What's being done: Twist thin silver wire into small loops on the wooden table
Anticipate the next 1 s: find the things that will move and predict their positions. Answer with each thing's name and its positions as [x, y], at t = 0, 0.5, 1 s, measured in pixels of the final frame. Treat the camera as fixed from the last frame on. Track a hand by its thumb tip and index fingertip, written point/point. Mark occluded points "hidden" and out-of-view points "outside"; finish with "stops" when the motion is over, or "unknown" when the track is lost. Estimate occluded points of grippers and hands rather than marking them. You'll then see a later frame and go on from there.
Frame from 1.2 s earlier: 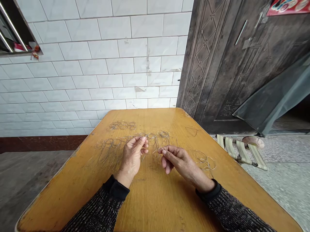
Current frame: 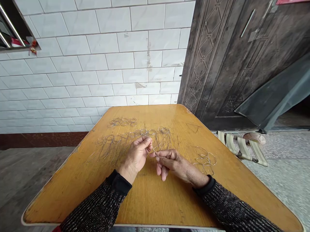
thin silver wire: [154, 152] [155, 149] [168, 143]
left hand: [152, 139]/[151, 142] [151, 138]/[153, 140] [157, 146]/[157, 145]
right hand: [155, 157]/[152, 163] [157, 153]/[163, 163] [184, 142]/[186, 149]

